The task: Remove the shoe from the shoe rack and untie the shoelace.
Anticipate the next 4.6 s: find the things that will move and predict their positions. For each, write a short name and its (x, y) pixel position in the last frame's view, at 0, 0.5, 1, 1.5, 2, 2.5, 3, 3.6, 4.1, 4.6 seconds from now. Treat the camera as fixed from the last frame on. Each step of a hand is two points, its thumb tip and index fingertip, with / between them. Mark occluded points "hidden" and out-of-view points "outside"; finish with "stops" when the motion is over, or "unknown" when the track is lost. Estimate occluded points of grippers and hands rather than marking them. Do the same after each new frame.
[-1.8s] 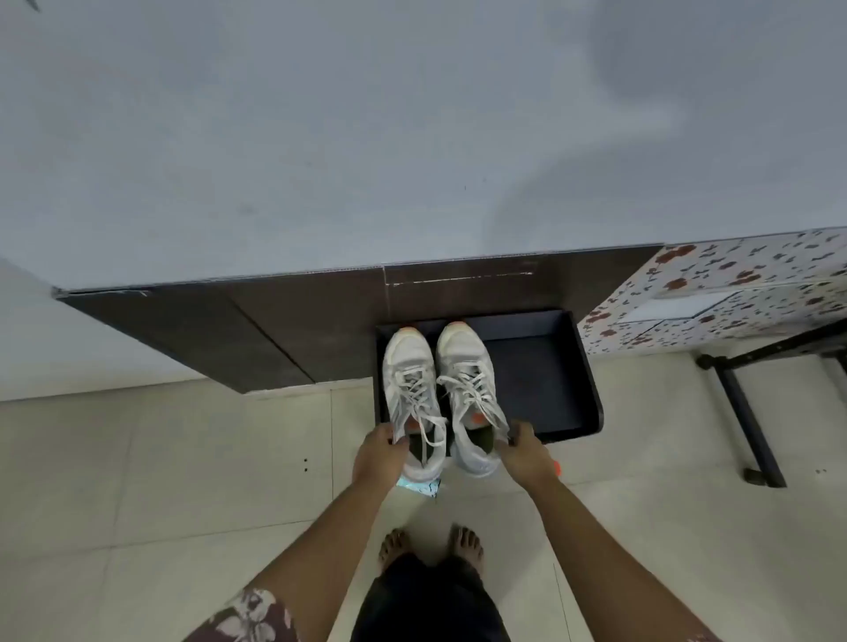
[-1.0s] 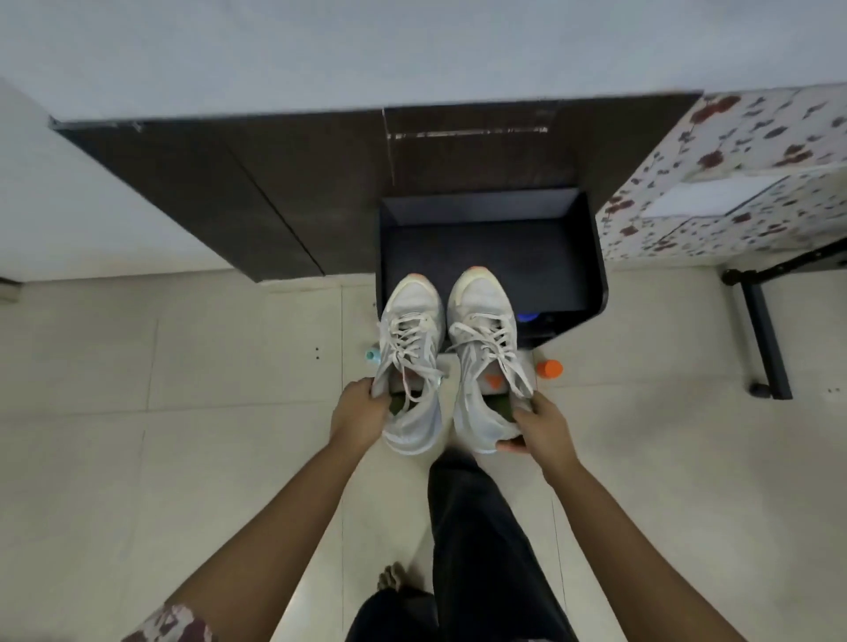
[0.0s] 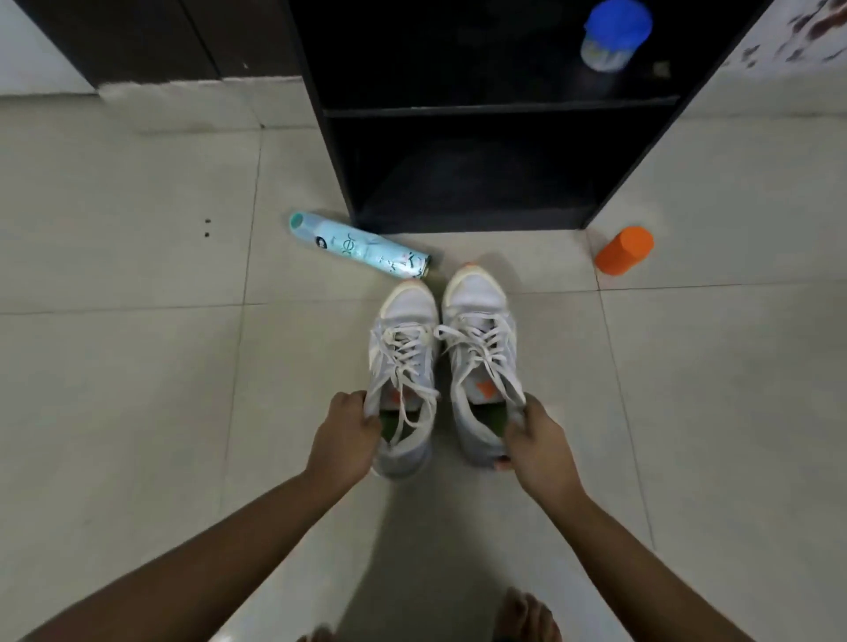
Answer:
white sneaker: (404, 377) (420, 385) (423, 393) (422, 400) (421, 406) (420, 408) (423, 406) (416, 414) stops
white sneaker: (482, 365) (492, 380) (519, 392) (577, 392) stops
white shoelace: (404, 360) (422, 374) (424, 382) (424, 391) (423, 391) (420, 392) (426, 382) (419, 389) (418, 387) (414, 381)
left hand: (373, 407)/(373, 422) (407, 431)/(394, 400) (409, 397)/(412, 384) (406, 407)/(413, 396) (410, 415)/(411, 401) (417, 412)/(420, 402) (416, 410)/(428, 399) (381, 374)/(388, 380) (285, 323)/(288, 317) (409, 407)/(401, 392)
right hand: (508, 422)/(503, 400) (511, 429)/(535, 384) (523, 420)/(514, 382) (448, 408)/(439, 386) (454, 323)/(439, 340) (422, 380)/(424, 390) (491, 312)/(494, 301) (466, 355)/(466, 403) (560, 318)/(548, 314) (426, 408)/(421, 374)

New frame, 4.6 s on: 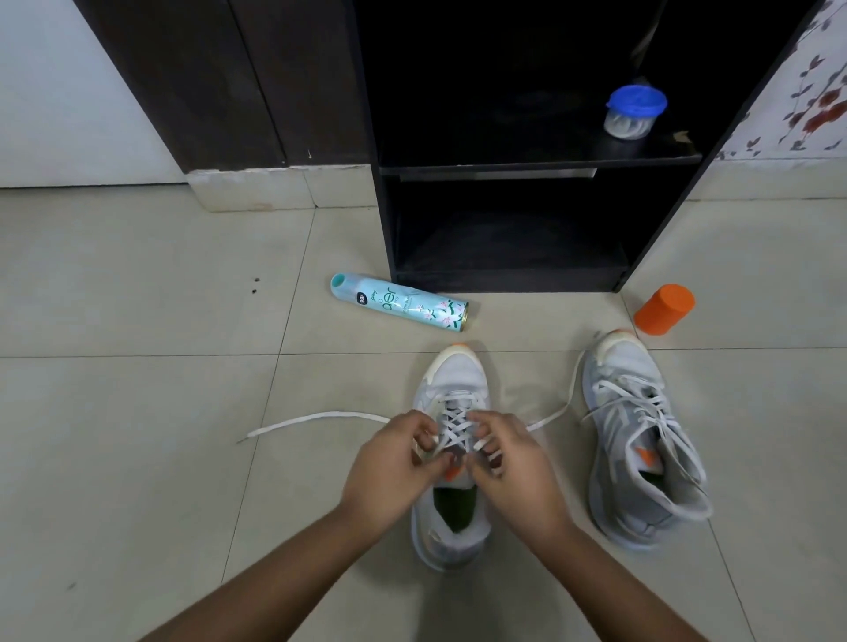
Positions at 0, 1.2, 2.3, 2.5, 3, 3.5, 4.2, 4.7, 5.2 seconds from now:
white shoelace: (454, 425) (461, 429) (468, 436) (475, 436) (478, 430) (467, 428) (467, 428) (463, 427) (457, 427)
left hand: (449, 454)/(439, 436) (427, 451)/(426, 451) (442, 452)/(449, 433) (462, 449)/(471, 429) (470, 448)/(474, 439) (423, 419)/(435, 408) (429, 422)/(434, 407) (413, 416)/(411, 402) (366, 410)/(362, 394)
right hand: (467, 458)/(462, 417) (529, 400)/(525, 404) (505, 423)/(503, 404) (497, 445)/(492, 438) (478, 472)/(494, 468) (493, 466)/(496, 474) (492, 462)/(497, 467) (486, 461)/(497, 469) (485, 456)/(499, 469)

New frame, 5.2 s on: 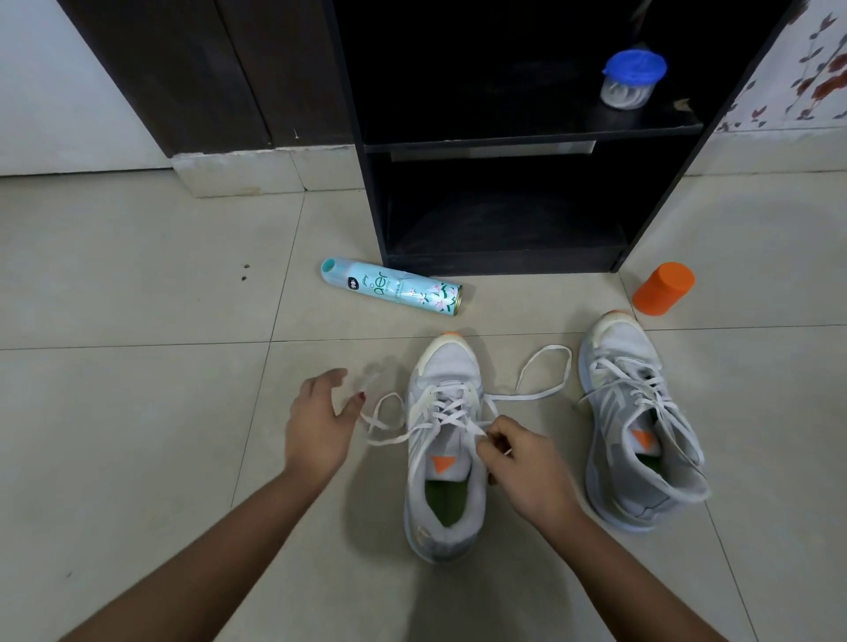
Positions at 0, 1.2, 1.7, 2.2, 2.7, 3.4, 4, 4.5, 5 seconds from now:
left hand: (356, 396)/(353, 381) (427, 426)/(428, 427) (424, 426)/(426, 428) (424, 427)/(424, 425) (427, 426)/(424, 424) (447, 427)/(454, 412) (391, 420)/(403, 400) (359, 381)/(366, 380) (416, 386)/(421, 394)
right hand: (477, 440)/(491, 453) (447, 437)/(449, 423) (490, 380)/(488, 364) (513, 362)/(512, 363) (450, 409)/(450, 411) (458, 437)/(474, 431) (485, 435)/(485, 434) stops

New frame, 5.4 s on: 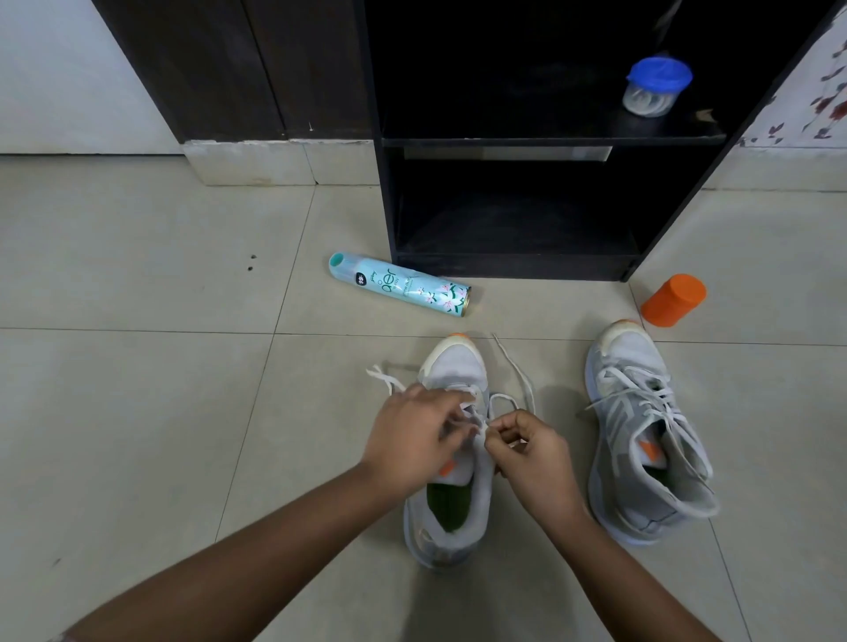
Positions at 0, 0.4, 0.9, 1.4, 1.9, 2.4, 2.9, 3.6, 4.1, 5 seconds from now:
white shoelace: (466, 408) (456, 417) (446, 413) (440, 420) (450, 409) (466, 410) (446, 412) (459, 410) (470, 418) (474, 417)
left hand: (471, 416)/(476, 400) (448, 428)/(460, 423) (399, 401)/(371, 361) (432, 429)/(436, 429) (428, 428)/(432, 426) (422, 431)/(428, 427) (422, 429)/(426, 428) (423, 430)/(423, 427) (440, 427)/(445, 413) (448, 413)/(463, 405)
right hand: (485, 438)/(487, 438) (481, 445)/(482, 443) (479, 448)/(482, 447) (450, 445)/(450, 429) (484, 409)/(472, 387) (544, 376)/(543, 374) (472, 398)/(474, 399) (494, 385)/(492, 386) (503, 418)/(510, 406) (482, 449)/(489, 452)

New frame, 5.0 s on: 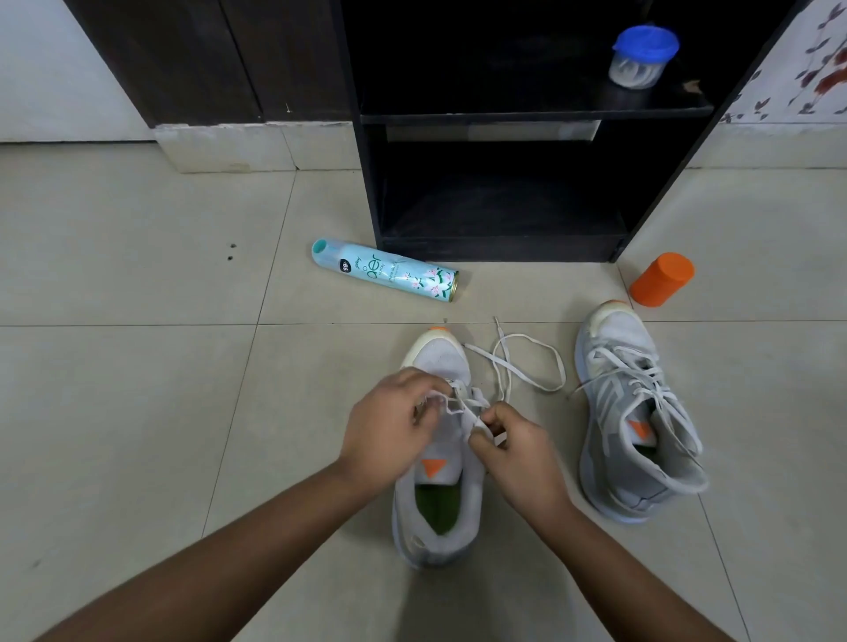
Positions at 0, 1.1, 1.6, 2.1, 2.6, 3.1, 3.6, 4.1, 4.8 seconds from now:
white shoelace: (463, 401) (457, 399) (449, 396) (434, 396) (447, 403) (434, 405) (432, 401) (426, 401) (440, 396)
left hand: (437, 398)/(452, 389) (426, 385)/(433, 391) (424, 395)/(430, 381) (344, 381)/(347, 378) (419, 399)/(433, 395) (354, 393)/(360, 397) (431, 416)/(421, 406) (412, 413)/(418, 412) (408, 413)/(411, 413)
right hand: (472, 434)/(479, 437) (474, 433)/(482, 438) (472, 434)/(479, 436) (473, 434)/(483, 437) (469, 445)/(481, 445) (468, 447)/(481, 447) (441, 410)/(432, 406) (434, 410)/(439, 417) (465, 386)/(465, 391)

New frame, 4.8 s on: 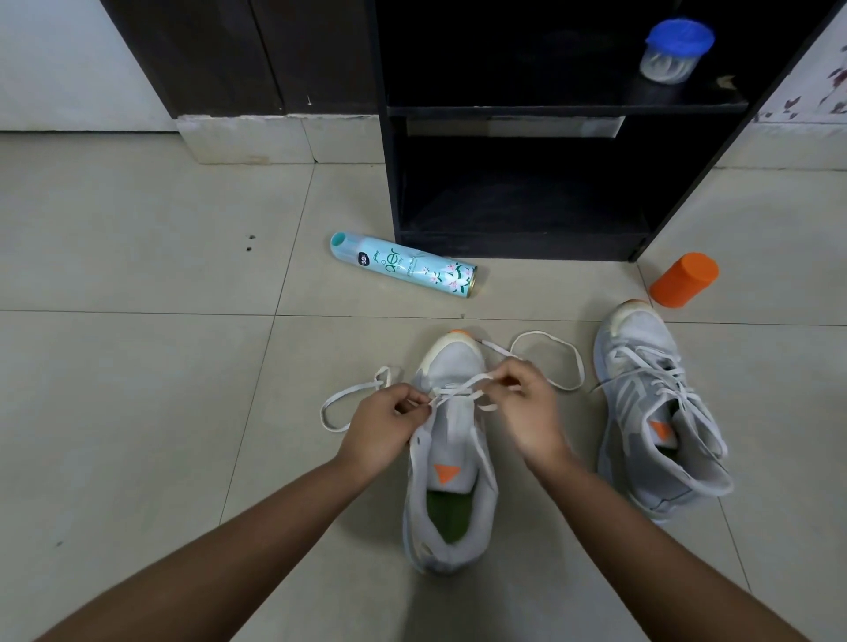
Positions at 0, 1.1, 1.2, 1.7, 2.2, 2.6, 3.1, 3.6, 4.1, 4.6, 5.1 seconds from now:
white shoelace: (459, 390) (468, 392) (459, 392) (469, 387) (455, 391) (480, 390) (489, 389) (489, 392) (496, 401) (494, 392) (486, 395)
left hand: (426, 407)/(429, 407) (424, 405)/(426, 409) (425, 405)/(428, 408) (424, 405)/(426, 410) (424, 406)/(426, 411) (425, 406)/(426, 412) (421, 406)/(423, 411) (434, 406)/(440, 402) (444, 399)/(462, 390) (462, 401)/(462, 399) (450, 386)/(460, 373)
right hand: (484, 382)/(485, 386) (529, 365)/(525, 356) (478, 382)/(473, 370) (515, 357)/(512, 361) (446, 409)/(448, 410) (542, 380)/(537, 380) (518, 357)/(513, 357) (496, 405)/(498, 414) (478, 440)/(496, 480) (475, 417)/(491, 426) (489, 423)/(508, 438)

